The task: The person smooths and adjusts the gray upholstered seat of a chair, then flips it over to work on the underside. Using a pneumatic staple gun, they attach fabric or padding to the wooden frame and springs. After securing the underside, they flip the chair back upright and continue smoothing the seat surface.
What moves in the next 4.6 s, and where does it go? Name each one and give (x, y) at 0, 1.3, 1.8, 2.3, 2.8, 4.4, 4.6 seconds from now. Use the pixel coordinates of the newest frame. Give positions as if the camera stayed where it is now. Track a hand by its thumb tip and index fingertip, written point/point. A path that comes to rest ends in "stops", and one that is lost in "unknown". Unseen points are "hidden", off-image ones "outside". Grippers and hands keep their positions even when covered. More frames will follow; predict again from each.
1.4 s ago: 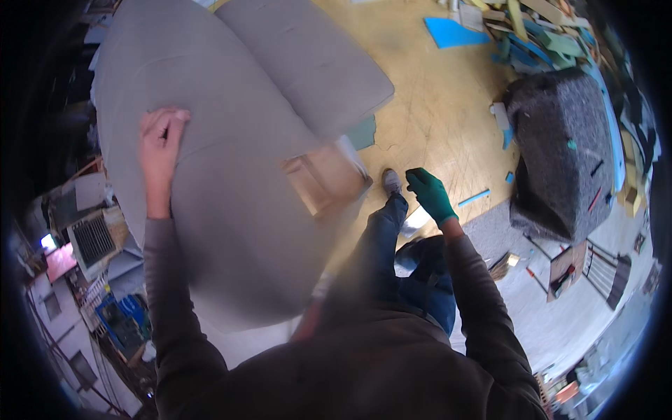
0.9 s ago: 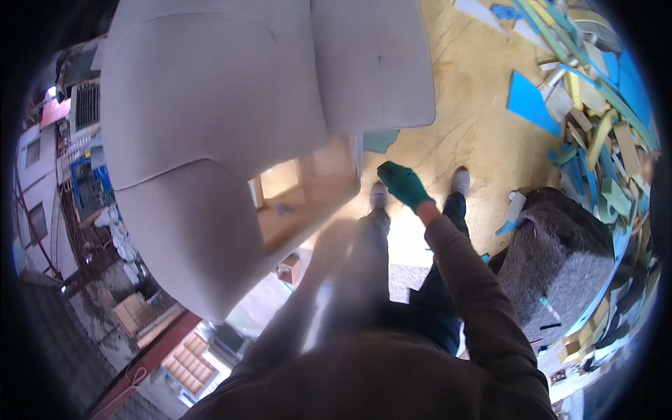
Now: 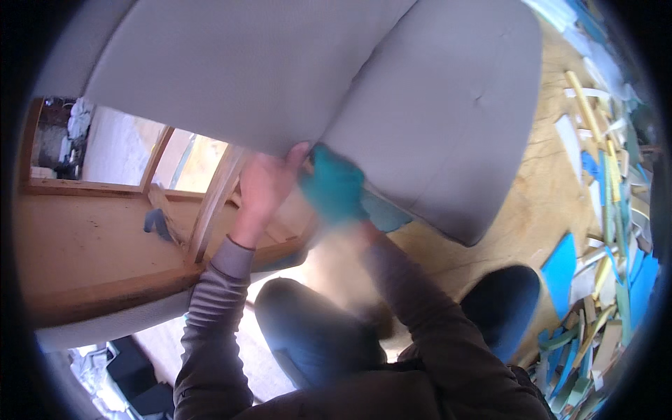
gray tufted upholstered sofa seat: (436, 115) (500, 99) (480, 96) (473, 93) (520, 83) (477, 84) (494, 90)
left hand: (304, 150)/(294, 148) (276, 140)/(280, 129) (330, 116)/(301, 101) (305, 122)/(293, 112) (259, 104)/(236, 101) (124, 62)/(150, 94) (436, 65)/(439, 60)
right hand: (301, 168)/(316, 161) (306, 160)/(310, 159) (307, 149)/(303, 145) (298, 157)/(298, 153) (293, 155)/(295, 153) (281, 153)/(280, 156) (301, 145)/(307, 144)

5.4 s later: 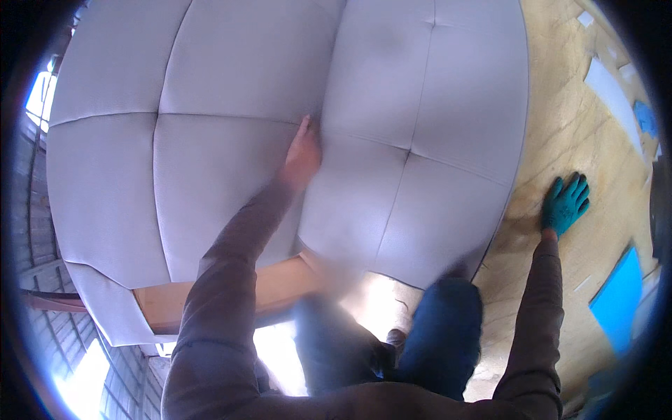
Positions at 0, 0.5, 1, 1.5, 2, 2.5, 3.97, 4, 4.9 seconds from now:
gray tufted upholstered sofa seat: (415, 121) (420, 79) (426, 47) (423, 57) (427, 35) (415, 16) (443, 5) (443, 6) (440, 11)
left hand: (312, 155)/(313, 140) (319, 198)/(310, 196) (331, 51)/(332, 39) (330, 106)/(327, 102) (381, 20)/(350, 23) outside outside outside outside
right hand: (562, 178)/(579, 174) (557, 187)/(575, 182) (596, 121)/(609, 119) (597, 122)/(611, 119) (584, 80)/(599, 83) (574, 66)/(589, 78) (577, 83)/(597, 87) stops

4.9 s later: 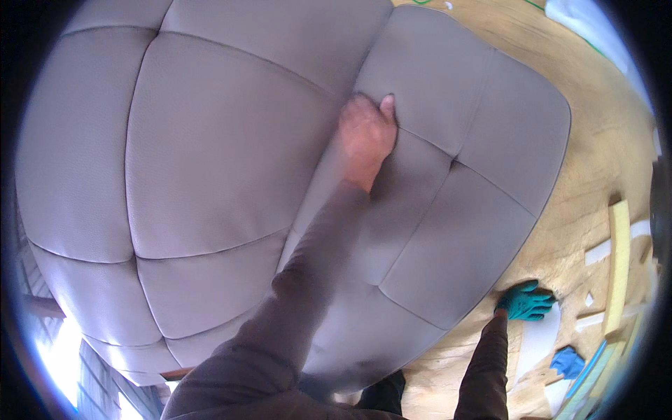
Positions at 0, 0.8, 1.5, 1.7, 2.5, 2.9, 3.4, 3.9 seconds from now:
gray tufted upholstered sofa seat: (425, 199) (394, 230) (367, 270) (353, 291) (333, 312) (338, 309) (330, 319) (348, 298)
left hand: (389, 102)/(363, 104) (338, 237)/(320, 214) (355, 153)/(342, 154) (355, 197)/(331, 177) (288, 301)/(277, 284) (294, 282)/(287, 274) (271, 323)/(266, 314) (278, 301)/(278, 297)
right hand: (535, 280)/(553, 293) (538, 280)/(554, 283) (542, 269)/(556, 272) (544, 268)/(557, 270) (476, 335)/(487, 340) (474, 335)/(488, 340) (479, 332)/(496, 336) (479, 330)/(497, 335)

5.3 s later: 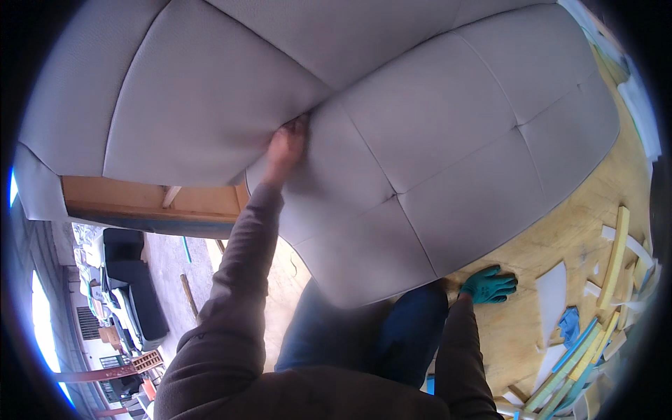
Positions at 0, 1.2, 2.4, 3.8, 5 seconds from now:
gray tufted upholstered sofa seat: (436, 152) (413, 160) (448, 148) (473, 133) (438, 140)
left hand: (297, 121)/(298, 118) (229, 187)/(222, 181) (217, 163)/(214, 156) (448, 25)/(436, 24) (448, 128)/(445, 101)
right hand: (499, 266)/(515, 275) (414, 227)/(418, 205) (280, 194)/(281, 181) (537, 270)/(551, 278) (547, 267)/(558, 271)

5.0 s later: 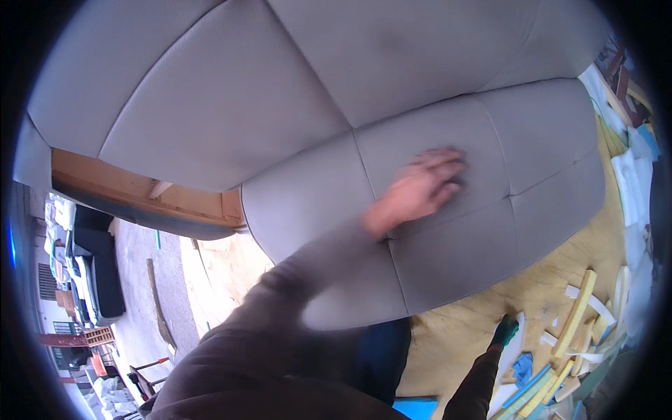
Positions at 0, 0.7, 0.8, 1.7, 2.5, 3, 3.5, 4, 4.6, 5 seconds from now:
gray tufted upholstered sofa seat: (436, 194) (427, 202) (426, 204) (431, 201) (422, 207) (428, 207) (472, 188) (481, 187) (505, 179) (514, 172)
left hand: (448, 185)/(451, 160) (381, 165)/(374, 144) (394, 159)/(386, 140) (423, 149)/(418, 126) (395, 158)/(385, 134) (436, 136)/(429, 126) (458, 139)/(451, 136) (500, 123)/(494, 120) (519, 111)/(515, 102) (529, 105)/(521, 102)
right hand: (508, 314)/(518, 318) (359, 148)/(357, 135) (372, 142)/(370, 130) (403, 137)/(406, 120) (374, 135)/(373, 124) (424, 119)/(420, 108) (454, 119)/(454, 108) (503, 108)/(504, 93) (521, 105)/(524, 93) (535, 98)/(538, 88)

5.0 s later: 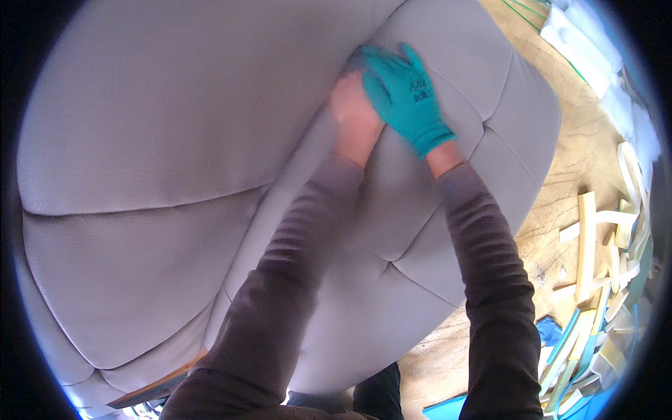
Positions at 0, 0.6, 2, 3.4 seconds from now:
gray tufted upholstered sofa seat: (404, 194) (421, 174) (436, 152) (437, 133)
left hand: (380, 82)/(371, 83) (410, 37)/(396, 44) (420, 19)/(408, 17) (412, 92)/(377, 64)
right hand: (373, 78)/(369, 57) (415, 24)/(433, 7) (570, 203)/(576, 208) (549, 215)/(560, 227)

